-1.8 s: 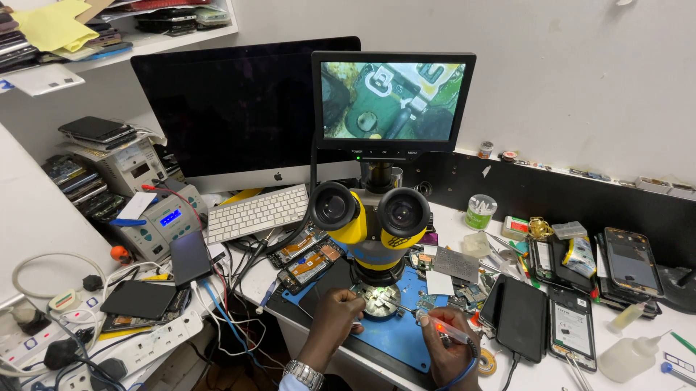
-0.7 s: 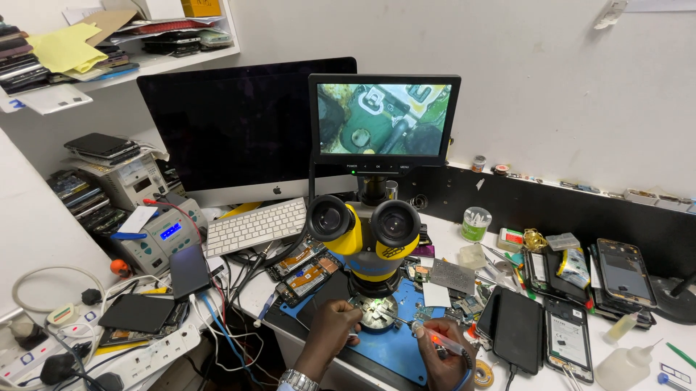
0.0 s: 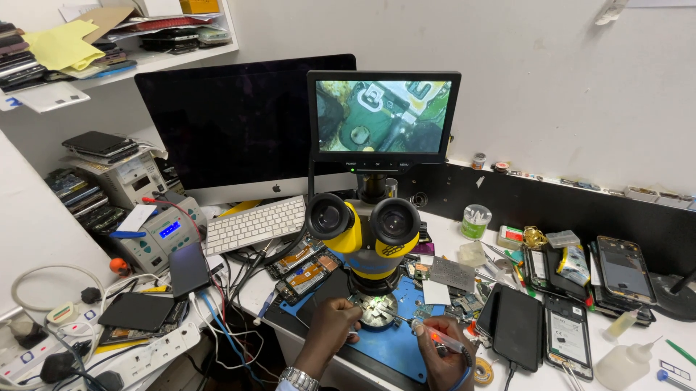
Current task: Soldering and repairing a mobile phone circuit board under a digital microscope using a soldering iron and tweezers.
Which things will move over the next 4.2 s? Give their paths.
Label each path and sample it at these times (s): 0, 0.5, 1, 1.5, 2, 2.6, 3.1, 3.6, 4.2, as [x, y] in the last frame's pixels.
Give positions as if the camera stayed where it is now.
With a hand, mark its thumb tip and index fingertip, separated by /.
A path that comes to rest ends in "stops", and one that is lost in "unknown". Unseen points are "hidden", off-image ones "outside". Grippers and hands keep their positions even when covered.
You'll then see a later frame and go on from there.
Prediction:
soldering iron with orange and clear handle: [437, 336] [437, 336] [437, 335] [435, 335] [434, 336] [430, 334] [430, 333] [436, 332] [431, 320]
right hand: [420, 325]/[423, 327] [421, 325]/[423, 327] [421, 324]/[424, 326] [418, 324]/[422, 326] [416, 324]/[419, 327] [412, 321]/[416, 327] [412, 321]/[417, 327] [417, 319]/[420, 324] [415, 307]/[411, 291]

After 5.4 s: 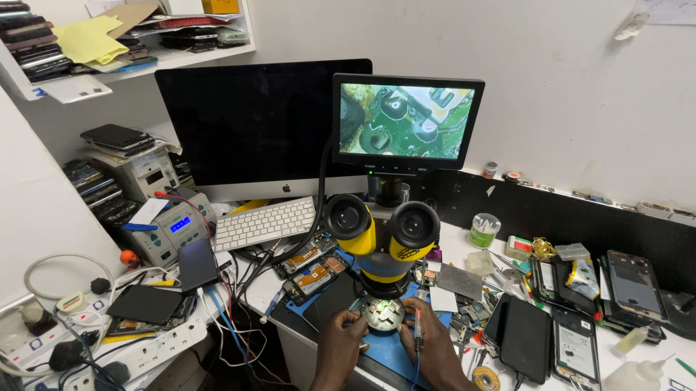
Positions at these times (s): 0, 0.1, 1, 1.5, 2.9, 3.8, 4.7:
soldering iron with orange and clear handle: [418, 328] [418, 328] [417, 328] [416, 327] [445, 340] stops
right hand: [398, 325]/[403, 300] [399, 325]/[403, 301] [397, 330]/[401, 304] [396, 332]/[400, 305] [428, 328]/[430, 327] stops

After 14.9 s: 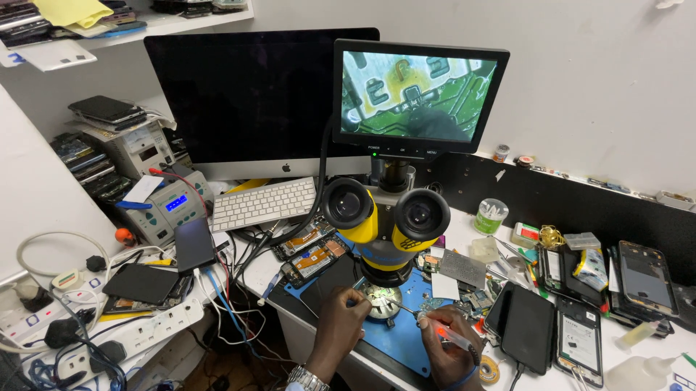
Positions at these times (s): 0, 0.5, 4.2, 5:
soldering iron with orange and clear handle: [443, 330] [450, 330] [402, 387] [377, 360]
small translucent flux syringe: [636, 333] [636, 333] [646, 334] [460, 364]
left hand: [367, 303]/[363, 314] [367, 301]/[366, 308] [400, 390]/[401, 384] [394, 372]/[359, 383]
right hand: [426, 317]/[428, 317] [432, 315]/[434, 315] [680, 376]/[646, 332] [453, 378]/[466, 363]

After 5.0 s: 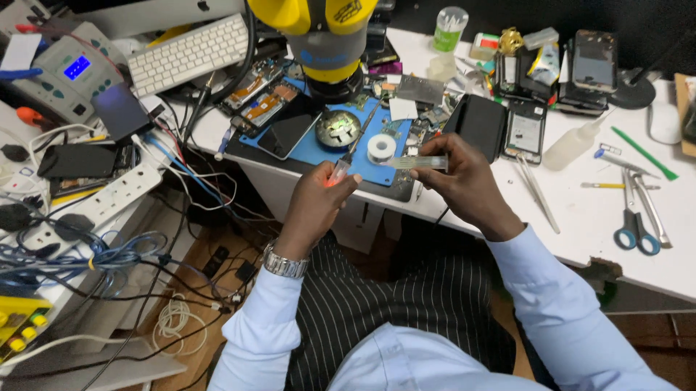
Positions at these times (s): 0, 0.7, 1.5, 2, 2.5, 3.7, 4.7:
soldering iron with orange and clear handle: [340, 169] [350, 168] [337, 172] [296, 171] [313, 161] [319, 154] [338, 170]
small translucent flux syringe: [420, 163] [386, 160] [387, 111] [365, 106] [351, 116] [355, 113] [358, 120]
left hand: [358, 176]/[327, 191] [366, 163]/[372, 170] [345, 182]/[340, 188] [316, 182]/[315, 181] [332, 159]/[339, 148] [331, 149]/[347, 136] [354, 165]/[367, 151]
right hand: [413, 172]/[424, 157] [380, 171]/[400, 156] [401, 106]/[407, 108] [361, 107]/[381, 101] [349, 118]/[364, 116] [351, 118]/[364, 114] [356, 126]/[366, 119]

